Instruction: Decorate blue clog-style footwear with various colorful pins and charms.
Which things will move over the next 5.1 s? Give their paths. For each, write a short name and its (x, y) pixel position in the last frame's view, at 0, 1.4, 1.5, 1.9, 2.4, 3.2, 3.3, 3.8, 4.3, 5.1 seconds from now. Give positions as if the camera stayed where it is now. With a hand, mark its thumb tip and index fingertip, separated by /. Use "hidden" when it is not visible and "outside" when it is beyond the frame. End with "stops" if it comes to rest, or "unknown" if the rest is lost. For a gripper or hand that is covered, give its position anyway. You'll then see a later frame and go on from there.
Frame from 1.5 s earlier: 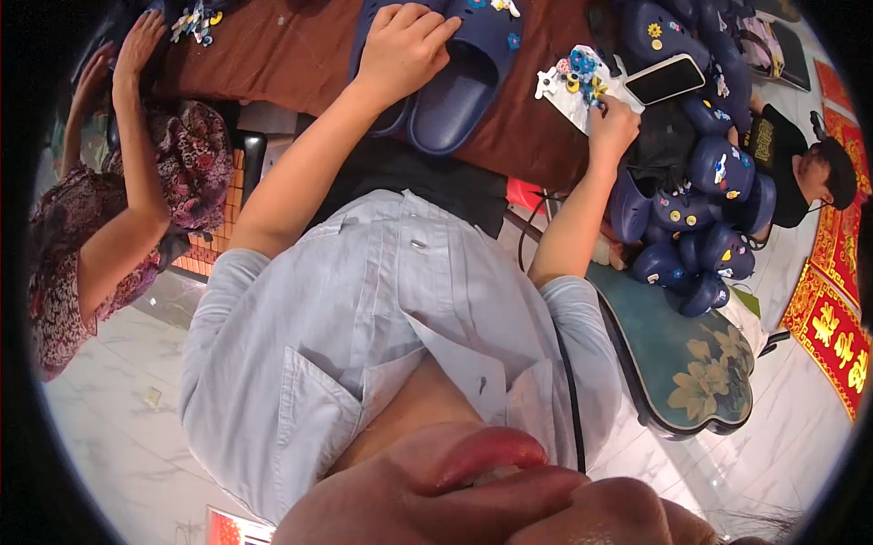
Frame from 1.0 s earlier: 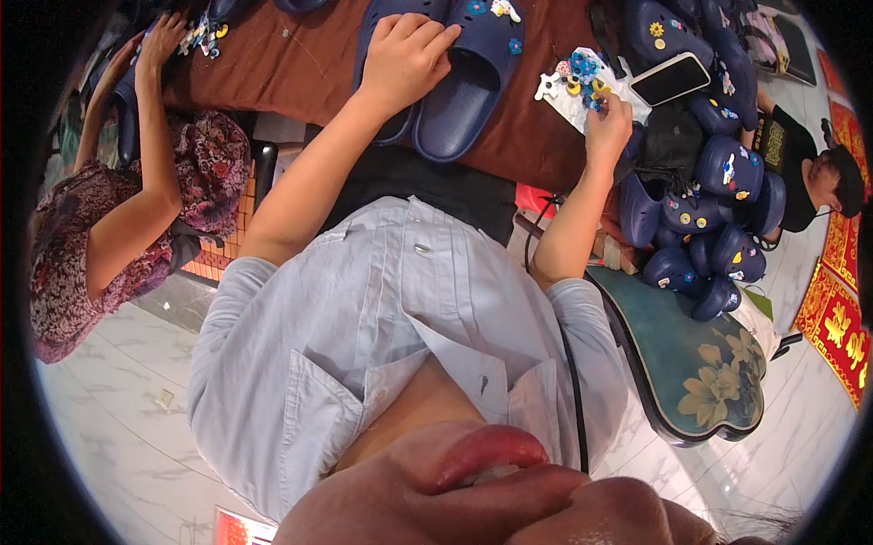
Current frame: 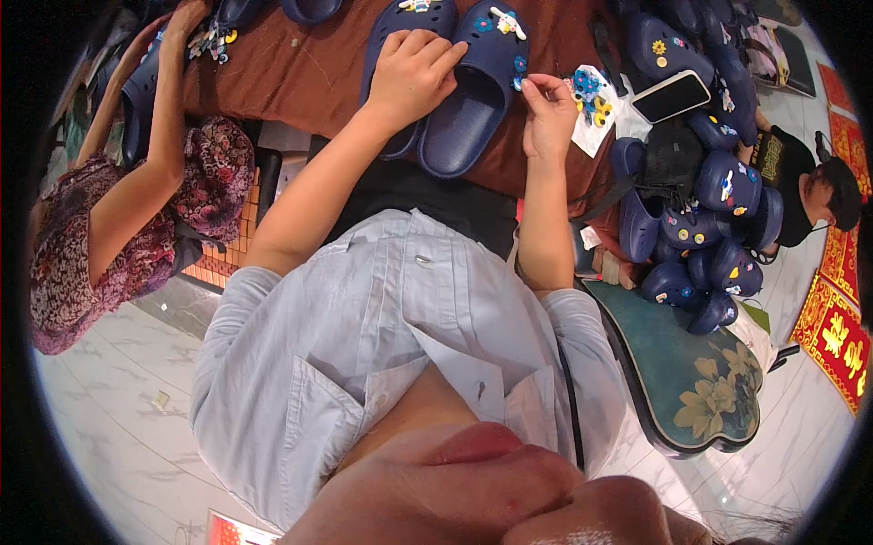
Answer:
round yellow charm: hidden hidden hidden hidden hidden (598, 102) (598, 100) (596, 101) (580, 94) (383, 38)
left hand: (445, 71)/(468, 47) (441, 67)/(464, 45) (443, 68)/(466, 45) (444, 71)/(467, 46) (444, 70)/(465, 47) (453, 85)/(470, 63) (451, 86)/(469, 65) (461, 96)/(476, 77) (479, 95)/(488, 74) (384, 48)/(382, 36)
right hand: (524, 83)/(533, 76) (510, 100)/(503, 82) (510, 96)/(507, 81) (516, 97)/(511, 83) (523, 101)/(513, 85) (600, 117)/(599, 107) (604, 113)/(603, 104) (599, 115)/(599, 99) (579, 105)/(588, 94) (423, 78)/(427, 53)

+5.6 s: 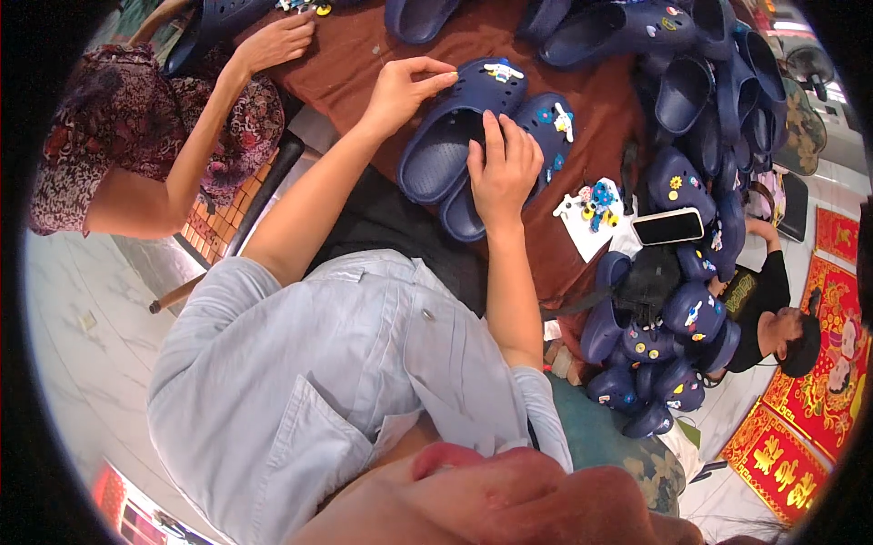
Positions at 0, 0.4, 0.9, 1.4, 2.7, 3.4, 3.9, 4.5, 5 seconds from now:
round yellow charm: hidden hidden hidden hidden hidden hidden hidden (615, 222) (548, 154)
left hand: (453, 78)/(452, 72) (464, 87)/(465, 74) (436, 89)/(467, 78) (441, 95)/(466, 80) (453, 75)/(448, 68) (464, 82)/(463, 56) (432, 100)/(440, 78) (429, 128)/(440, 96) (453, 119)/(470, 96)

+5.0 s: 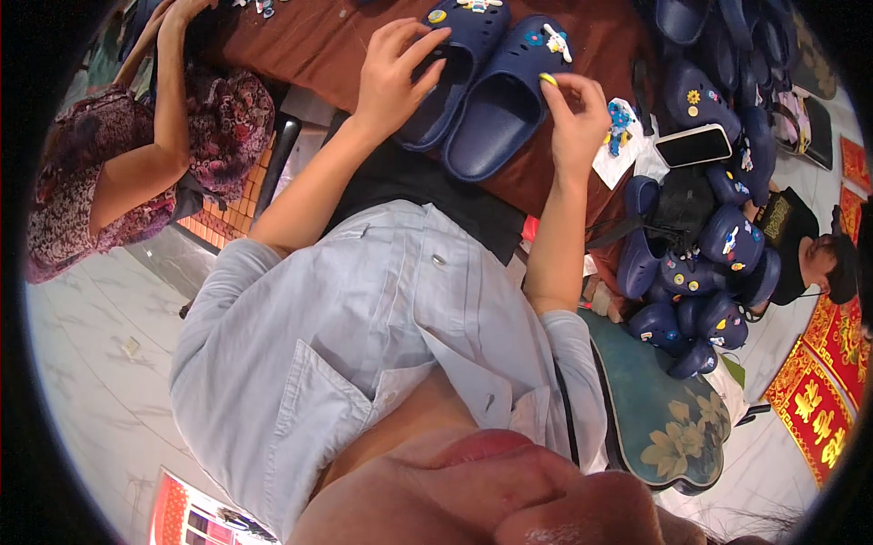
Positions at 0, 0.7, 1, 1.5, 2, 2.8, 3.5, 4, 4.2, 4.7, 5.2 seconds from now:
round yellow charm: (548, 79) (498, 32) (489, 36) (488, 37) (493, 34) (491, 34) (489, 34) (487, 35) (486, 32) stops
right hand: (549, 84)/(559, 80) (504, 42)/(514, 38) (501, 48)/(506, 41) (508, 47)/(500, 42) (518, 52)/(513, 33) (481, 52)/(478, 17) (506, 50)/(509, 20) (501, 42)/(497, 35) (496, 40)/(495, 33) (490, 40)/(495, 31) (488, 37)/(495, 31)

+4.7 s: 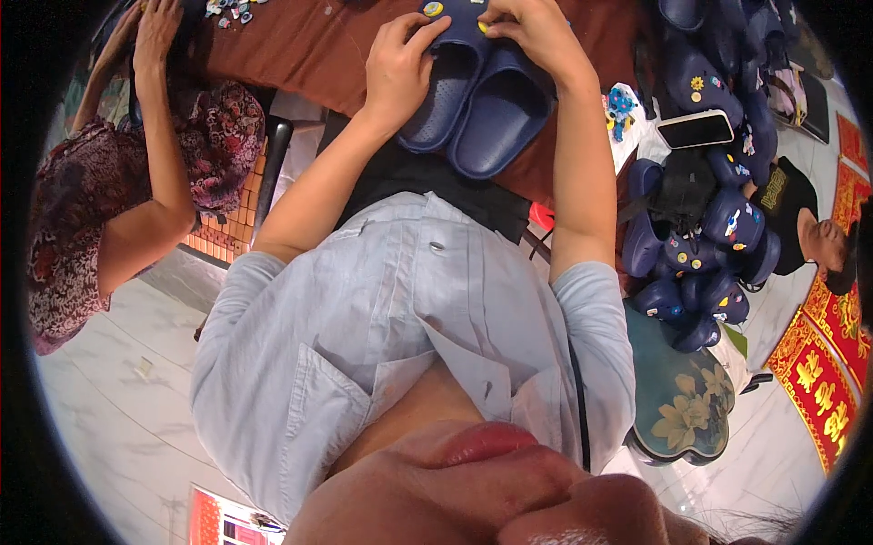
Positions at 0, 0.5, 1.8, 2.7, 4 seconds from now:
small pale blue charm: hidden hidden hidden (606, 117) (521, 43)
left hand: (425, 53)/(450, 21) (427, 52)/(453, 19) (423, 45)/(448, 14) (417, 47)/(443, 15) (437, 55)/(428, 19)
right hand: (489, 30)/(493, 20) (485, 25)/(492, 19) (569, 42)/(570, 29) (596, 116)/(603, 110) (535, 48)/(537, 42)

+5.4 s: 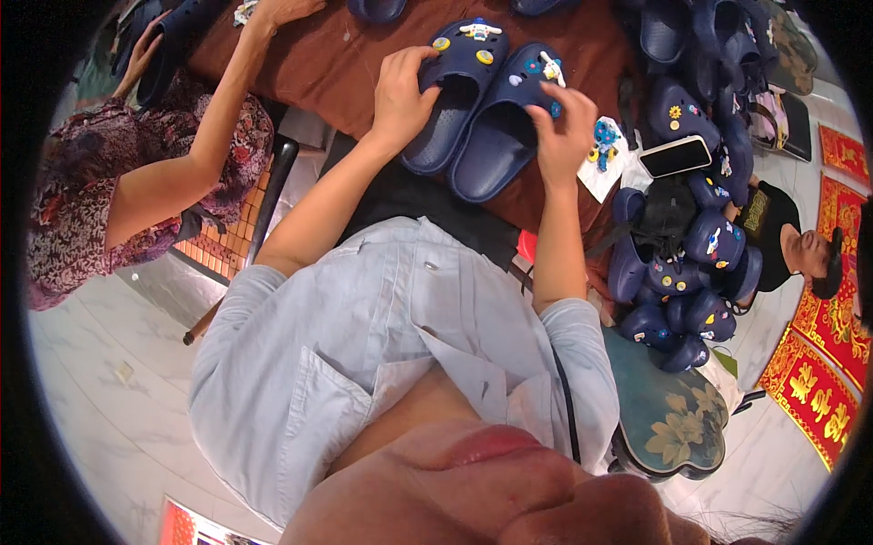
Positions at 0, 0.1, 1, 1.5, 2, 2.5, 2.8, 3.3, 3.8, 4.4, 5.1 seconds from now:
navy clog with white character charm (left foot): (456, 93) (454, 93) (444, 67) (481, 26) outside outside hidden hidden hidden hidden hidden
navy clog with white character and blue flower charms (right foot): (506, 123) (506, 123) (499, 111) (536, 81) outside outside hidden hidden hidden hidden hidden
navy clog with pale charms (left foot): hidden hidden hidden hidden hidden hidden hidden outside hidden (448, 55) (453, 69)
navy clog with red charms (right foot): hidden hidden hidden hidden hidden hidden hidden outside hidden (510, 104) (486, 131)
blue and white ALICE charm: hidden hidden hidden hidden hidden hidden hidden hidden hidden (550, 54) (549, 85)
left hand: (435, 87)/(435, 54) (434, 88)/(435, 54) (467, 115)/(483, 94) (487, 62)/(506, 47) unknown
right hand: (539, 105)/(549, 94) (574, 126)/(579, 121) (537, 152)/(535, 155) (532, 149)/(528, 154) (525, 156)/(523, 162) (521, 160)/(521, 164) (522, 160)/(523, 163) (527, 155)/(525, 159) (532, 157)/(529, 161) (534, 149)/(534, 154) (532, 83)/(566, 86)

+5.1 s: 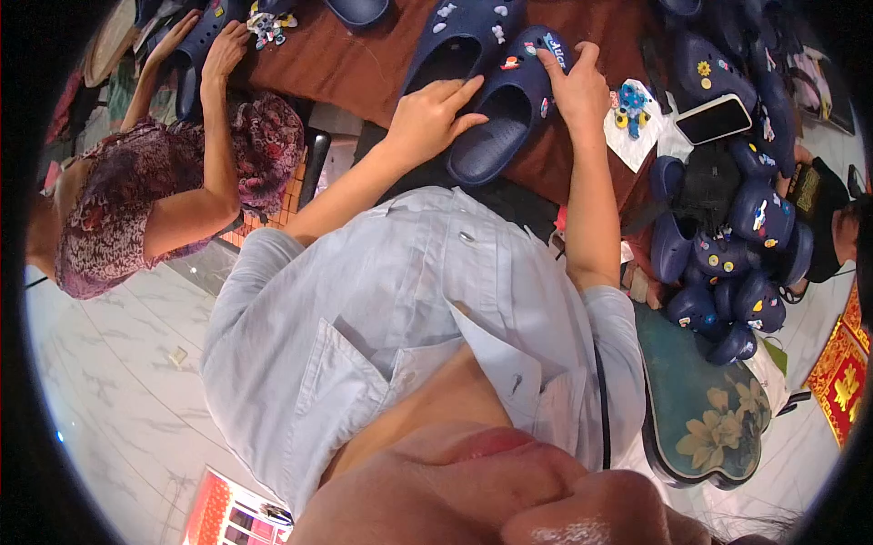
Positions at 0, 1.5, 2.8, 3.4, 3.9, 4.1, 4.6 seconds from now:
white character charm: (599, 117) (599, 117) (597, 117) (596, 117) (580, 117) (597, 117) (597, 117)
left hand: (484, 123)/(485, 78) (495, 126)/(462, 95) (501, 98)/(474, 54) (498, 98)/(479, 66) (495, 91)/(481, 63) (493, 91)/(481, 63) (503, 93)/(484, 58)
right hand: (545, 52)/(584, 52) (552, 87)/(569, 100) (599, 102)/(605, 106) (556, 104)/(563, 97) (579, 107)/(590, 104) (631, 114)/(636, 110) (643, 106)/(643, 112)

